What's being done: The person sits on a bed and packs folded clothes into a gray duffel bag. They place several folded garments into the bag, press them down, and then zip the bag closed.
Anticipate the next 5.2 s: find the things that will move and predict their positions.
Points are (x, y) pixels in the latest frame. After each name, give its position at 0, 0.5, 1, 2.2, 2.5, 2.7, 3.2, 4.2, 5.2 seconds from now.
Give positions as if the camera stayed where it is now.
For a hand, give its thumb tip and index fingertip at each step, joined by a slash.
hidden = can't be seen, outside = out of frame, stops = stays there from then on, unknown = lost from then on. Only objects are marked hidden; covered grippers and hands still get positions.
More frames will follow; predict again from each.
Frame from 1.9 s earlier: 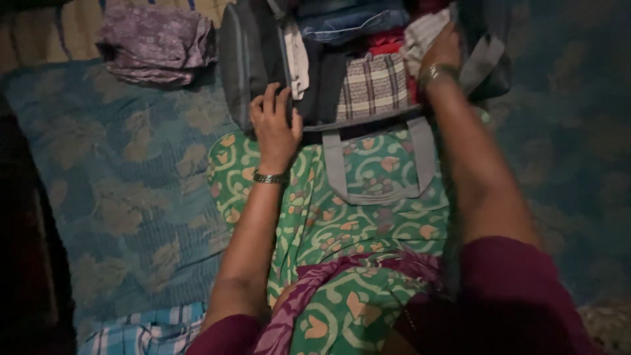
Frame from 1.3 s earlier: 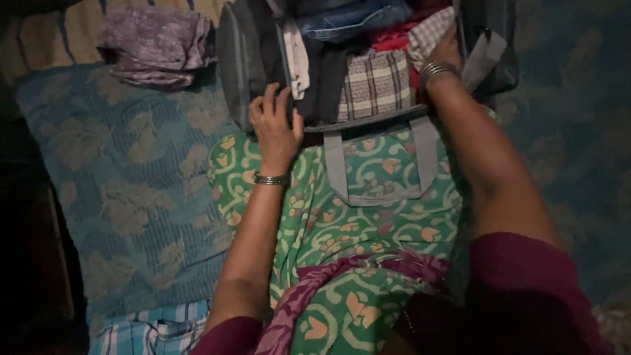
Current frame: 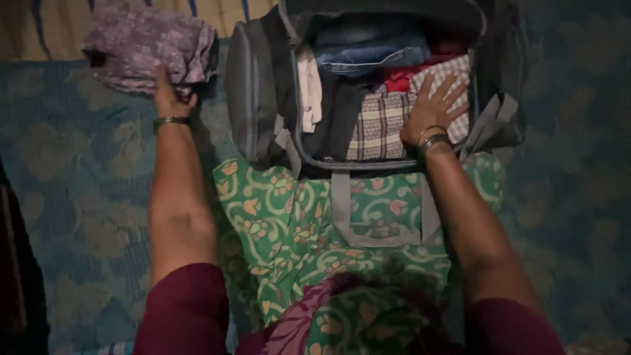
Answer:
purple floral garment: (151, 47) (162, 67) (129, 33) (556, 112) (396, 130) (391, 129) (392, 127) (393, 130) (396, 114)
white checkered folded cloth: (444, 91) (449, 94) (454, 95) (517, 172) stops
left hand: (157, 62)/(171, 66) (151, 81)/(156, 67) (94, 55)/(95, 60) (366, 202)/(373, 180) (359, 195)/(360, 182) (369, 198)/(373, 185) (381, 192)/(385, 182) (360, 165)/(345, 157) (367, 133)/(332, 101)
right hand: (408, 127)/(436, 72) (402, 130)/(436, 75) (409, 123)/(433, 74) (470, 130)/(483, 114) (386, 165)/(363, 133) (386, 159)/(357, 127) (382, 153)/(378, 130) (406, 130)/(407, 123) (431, 82)/(426, 63)

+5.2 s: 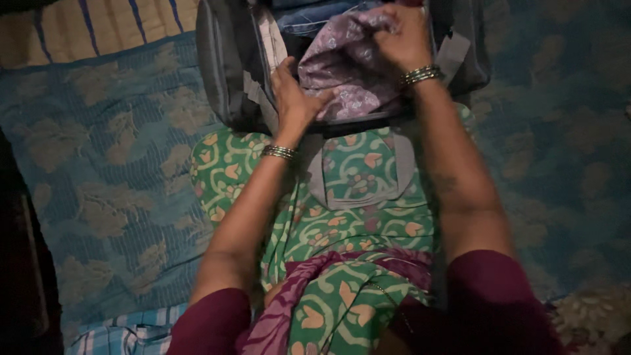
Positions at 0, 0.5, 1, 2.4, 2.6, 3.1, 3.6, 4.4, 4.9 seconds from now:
purple floral garment: (353, 64) (366, 48) (335, 16) (339, 60) (338, 63) (341, 63) (339, 66) (341, 64) (332, 63)
left hand: (329, 89)/(290, 59) (309, 70)/(309, 38) (272, 37)/(282, 15) (311, 116)/(311, 57) (323, 125)/(311, 54) (326, 100)/(310, 50) (318, 112)/(310, 52) (328, 112)/(318, 88) (282, 133)/(263, 117)

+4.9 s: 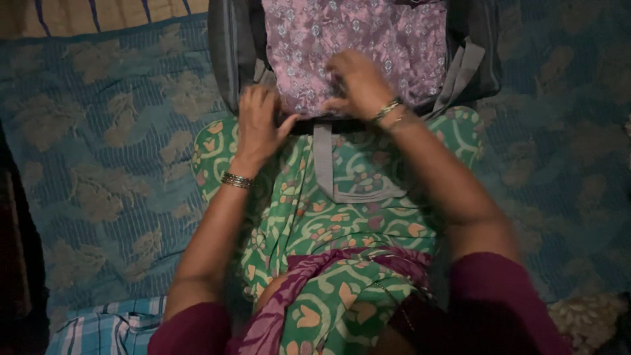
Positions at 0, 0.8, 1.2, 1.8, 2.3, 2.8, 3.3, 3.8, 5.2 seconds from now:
left hand: (297, 118)/(281, 100) (295, 117)/(298, 100) (289, 115)/(295, 97) (284, 115)/(284, 96) (278, 109)/(286, 95) (275, 54)/(262, 43) (266, 38)/(249, 35) (278, 26)/(272, 29) (332, 41)/(320, 5)
right hand: (329, 106)/(333, 68) (329, 81)/(331, 66) (326, 106)/(323, 90) (307, 101)/(282, 57) (293, 95)/(281, 48) (287, 89)/(278, 48) (293, 89)/(287, 32) (286, 72)/(273, 36) (320, 46)/outside

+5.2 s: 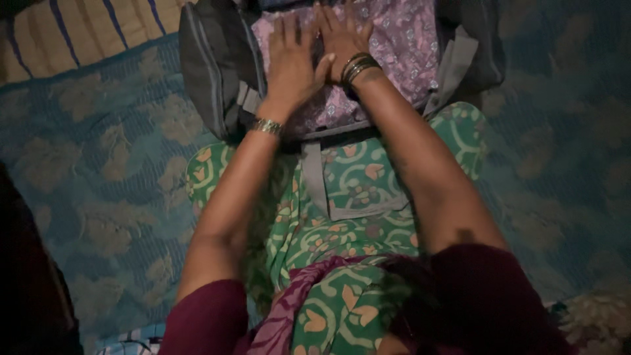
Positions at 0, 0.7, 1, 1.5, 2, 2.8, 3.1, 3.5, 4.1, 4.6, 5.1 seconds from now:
purple floral garment: (350, 64) (346, 60) (348, 59) (345, 62) (338, 64) (336, 60) (341, 58) (332, 59) (343, 58) (341, 63) (326, 60)
left hand: (327, 55)/(309, 19) (348, 77)/(321, 14) (347, 78)/(323, 17) (418, 86)/(411, 22) (420, 90)/(412, 15) (423, 86)/(409, 9) (425, 88)/(427, 7) (417, 84)/outside (328, 107)/(318, 19) (330, 111)/(322, 18) (252, 118)/(235, 119)
right hand: (315, 58)/(318, 2) (383, 34)/(395, 13) (434, 48)/(467, 13) (458, 49)/(489, 39) (421, 85)/(456, 91) (444, 69)/(444, 64) (446, 69)/(447, 70) (438, 69)/(443, 73) (442, 65)/(448, 67) (441, 60)/(451, 66) (376, 65)/(388, 54)

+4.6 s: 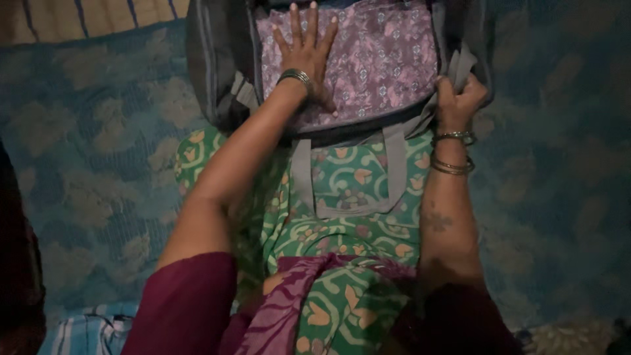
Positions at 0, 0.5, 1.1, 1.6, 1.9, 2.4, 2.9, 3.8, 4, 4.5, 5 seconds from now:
purple floral garment: (348, 64) (335, 60) (329, 58) (339, 56) (340, 60) (348, 55) (347, 55) (345, 56) (344, 55) (342, 53) (347, 54)
left hand: (331, 111)/(333, 19) (254, 109)/(236, 107) (264, 116)/(247, 121) (266, 115)/(255, 121) (243, 126)/(235, 133) (297, 91)/(284, 68) (328, 86)/(296, 17) (322, 111)/(296, 20) stops
right hand: (443, 74)/(451, 81) (383, 70)/(395, 61) (271, 118)/(256, 87) (264, 94)/(253, 60) (280, 126)/(258, 81) (315, 105)/(298, 19) (311, 108)/(305, 23) (350, 73)/(403, 4) (352, 61)/outside (379, 65)/(437, 30) (394, 89)/(424, 47)

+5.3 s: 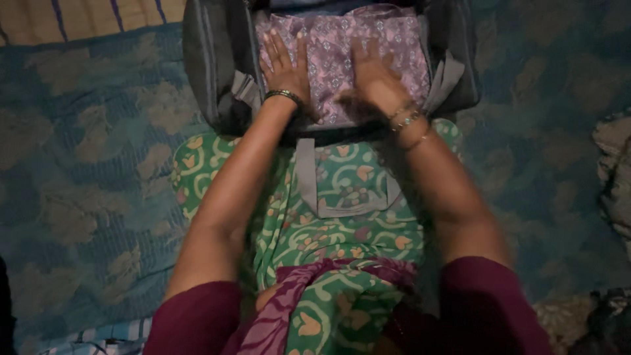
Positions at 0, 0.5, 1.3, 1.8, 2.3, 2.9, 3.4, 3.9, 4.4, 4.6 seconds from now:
purple floral garment: (344, 66) (343, 67) (345, 64) (341, 53) (341, 53) (341, 53) (341, 53) (341, 53) (337, 59) (336, 62)
left hand: (310, 94)/(295, 30) (310, 69)/(304, 11) (316, 94)/(279, 13) (324, 95)/(277, 19) (325, 74)/outside (325, 73)/outside stops
right hand: (341, 100)/(355, 41) (322, 111)/(336, 32) (324, 102)/(333, 32) (279, 11)/outside (283, 6)/outside outside outside (351, 34)/(383, 4) (354, 31)/(391, 9) (357, 35)/(392, 24)

